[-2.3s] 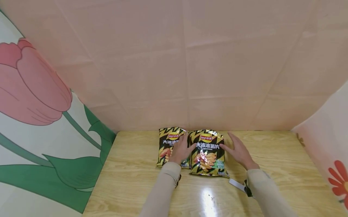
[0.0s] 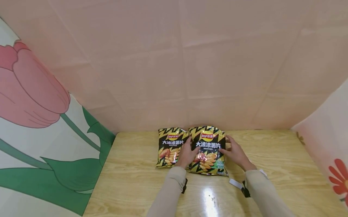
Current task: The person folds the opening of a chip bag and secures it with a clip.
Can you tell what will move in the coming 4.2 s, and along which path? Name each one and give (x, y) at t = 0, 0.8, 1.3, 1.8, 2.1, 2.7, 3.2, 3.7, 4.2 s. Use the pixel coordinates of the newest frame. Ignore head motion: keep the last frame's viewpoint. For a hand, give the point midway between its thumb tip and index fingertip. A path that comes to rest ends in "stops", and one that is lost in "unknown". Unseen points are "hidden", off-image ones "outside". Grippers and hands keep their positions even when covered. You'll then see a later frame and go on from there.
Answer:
black and yellow chip bag: (208, 151) (208, 151) (208, 152) (208, 154) (208, 155) (207, 158) (207, 159) (205, 161) (205, 165)
left hand: (202, 141) (200, 139) (201, 139) (201, 143) (200, 142) (195, 139) (196, 138) (196, 139) (198, 141)
right hand: (229, 142) (230, 141) (231, 138) (230, 140) (229, 140) (227, 142) (227, 143) (226, 145) (225, 147)

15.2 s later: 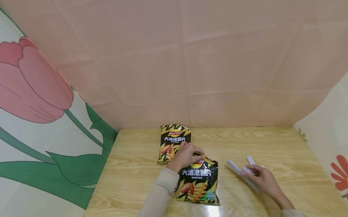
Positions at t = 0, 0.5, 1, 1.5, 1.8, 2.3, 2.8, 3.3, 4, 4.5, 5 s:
white bag clip: (244, 175) (239, 167) (233, 167) (227, 166) (224, 165) (220, 165) (219, 165) (219, 165) (216, 163) stops
left hand: (212, 158) (211, 157) (210, 157) (210, 156) (210, 156) (209, 156) (208, 154) (204, 154) (203, 152) stops
right hand: (250, 171) (247, 166) (240, 163) (233, 162) (231, 161) (225, 161) (224, 161) (224, 161) (222, 159) stops

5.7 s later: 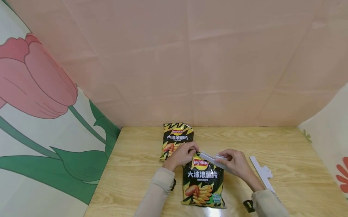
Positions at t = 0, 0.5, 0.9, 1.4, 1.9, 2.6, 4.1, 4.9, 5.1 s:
left hand: (204, 151) (206, 152) (205, 154) (205, 154) (207, 154) (207, 149) (205, 153) (202, 148) (199, 146)
right hand: (224, 158) (224, 159) (224, 159) (224, 159) (222, 159) (221, 158) (220, 158) (228, 166) (230, 164)

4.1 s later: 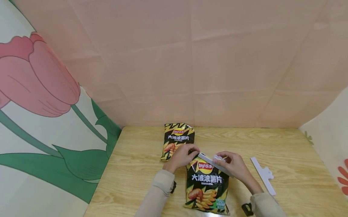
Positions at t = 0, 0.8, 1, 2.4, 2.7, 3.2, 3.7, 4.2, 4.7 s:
black and yellow chip bag: (207, 184) (209, 181) (211, 178) (214, 165) (215, 164) (217, 156) (218, 152) (220, 147) (223, 145)
white bag clip: (216, 163) (217, 161) (219, 158) (227, 150) (227, 149) (229, 143) (228, 136) (229, 131) (231, 130)
left hand: (206, 153) (203, 148) (200, 146) (206, 150) (207, 148) (209, 154) (211, 154) (212, 151) (214, 150)
right hand: (221, 158) (229, 167) (231, 164) (240, 157) (240, 165) (241, 159) (245, 153) (242, 152) (242, 150)

